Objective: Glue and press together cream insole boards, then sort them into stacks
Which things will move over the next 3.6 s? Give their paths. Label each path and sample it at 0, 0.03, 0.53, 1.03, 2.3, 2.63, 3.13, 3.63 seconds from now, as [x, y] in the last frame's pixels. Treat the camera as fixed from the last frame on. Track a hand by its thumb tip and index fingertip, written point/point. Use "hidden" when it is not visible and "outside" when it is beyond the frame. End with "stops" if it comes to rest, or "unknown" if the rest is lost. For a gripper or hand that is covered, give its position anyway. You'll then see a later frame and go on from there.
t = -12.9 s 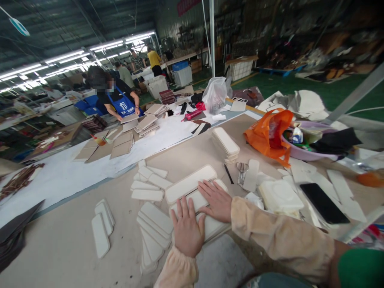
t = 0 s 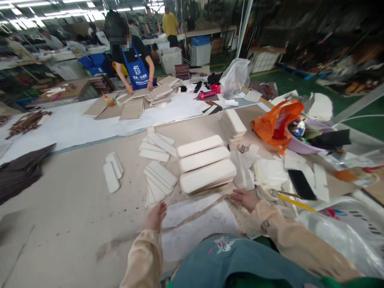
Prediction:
stack of cream insole boards: [208, 177] [208, 177] [208, 177] [208, 177] [206, 178] [206, 179] [213, 185] [221, 195]
left hand: [159, 204]/[165, 204] [161, 202]/[166, 201] [176, 183]/[179, 184] [183, 182]/[185, 185] [192, 183]/[191, 181] [193, 185]/[193, 183] [202, 194]/[199, 193] [207, 187]/[207, 191]
right hand: [232, 193]/[230, 192] [232, 194]/[230, 192] [226, 211]/[225, 210] [212, 199]/[213, 197] [210, 186]/[212, 189] [207, 188]/[209, 189] [207, 188]/[204, 187] [223, 202]/[218, 190]

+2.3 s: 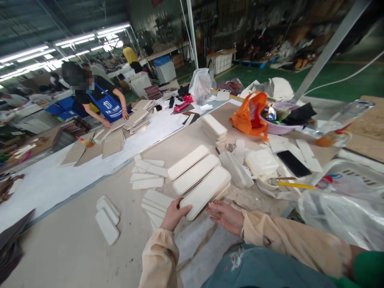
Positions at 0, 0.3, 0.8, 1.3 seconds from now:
stack of cream insole boards: [205, 193] [206, 194] [214, 197] [225, 206]
left hand: [192, 205]/[191, 202] [193, 207]/[193, 203] [205, 214]/[202, 213] [207, 206]/[209, 207]
right hand: [210, 203]/[213, 204] [208, 206]/[211, 205] [208, 206]/[205, 204] [227, 218]/[219, 204]

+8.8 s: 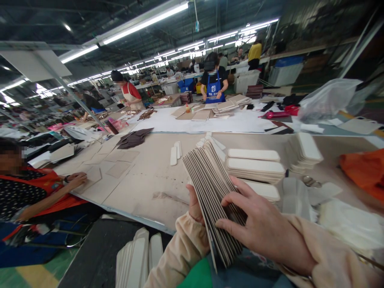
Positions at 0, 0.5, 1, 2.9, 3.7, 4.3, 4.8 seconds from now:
stack of cream insole boards: [215, 202] [213, 207] [209, 208] [196, 210] [197, 210] [203, 193] [203, 193]
stack of cream insole boards: [263, 192] [263, 192] [263, 192] [263, 192] [263, 192] [263, 192] [250, 182]
right hand: [222, 219]/[225, 209] [227, 219]/[225, 214] [225, 218]/[223, 215] [261, 253]/[258, 251] [269, 244]/[266, 240] [281, 195]/[283, 196] [267, 188]/[277, 187]

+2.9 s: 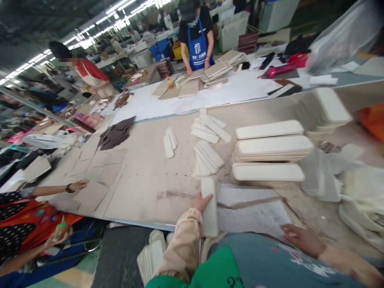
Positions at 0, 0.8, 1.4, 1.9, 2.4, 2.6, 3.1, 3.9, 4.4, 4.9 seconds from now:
stack of cream insole boards: [209, 207] [210, 207] [214, 189] stops
stack of cream insole boards: [268, 173] [268, 173] [268, 173] [270, 169] [275, 170] [285, 182] [334, 207] [233, 215] [241, 230] [238, 235]
long beige strip: hidden hidden hidden hidden hidden hidden hidden [261, 221] [251, 216] [253, 216]
left hand: [211, 195]/[207, 193] [215, 207]/[200, 190] [232, 168]/[227, 167] [242, 166]/[236, 164] [243, 170]/[236, 165] [248, 184]/[241, 176] [282, 199]/[270, 177] [200, 197]/[215, 179] [205, 210]/[217, 189] [201, 216]/[217, 197]
right hand: [285, 235]/[280, 231] [295, 227]/[289, 222] [307, 174]/[305, 172] [289, 170]/[298, 164] [294, 168]/[300, 162] [303, 174]/[305, 165] [296, 164]/[301, 124] [279, 221]/[268, 211] [278, 221]/[261, 208] [276, 222]/[266, 210]

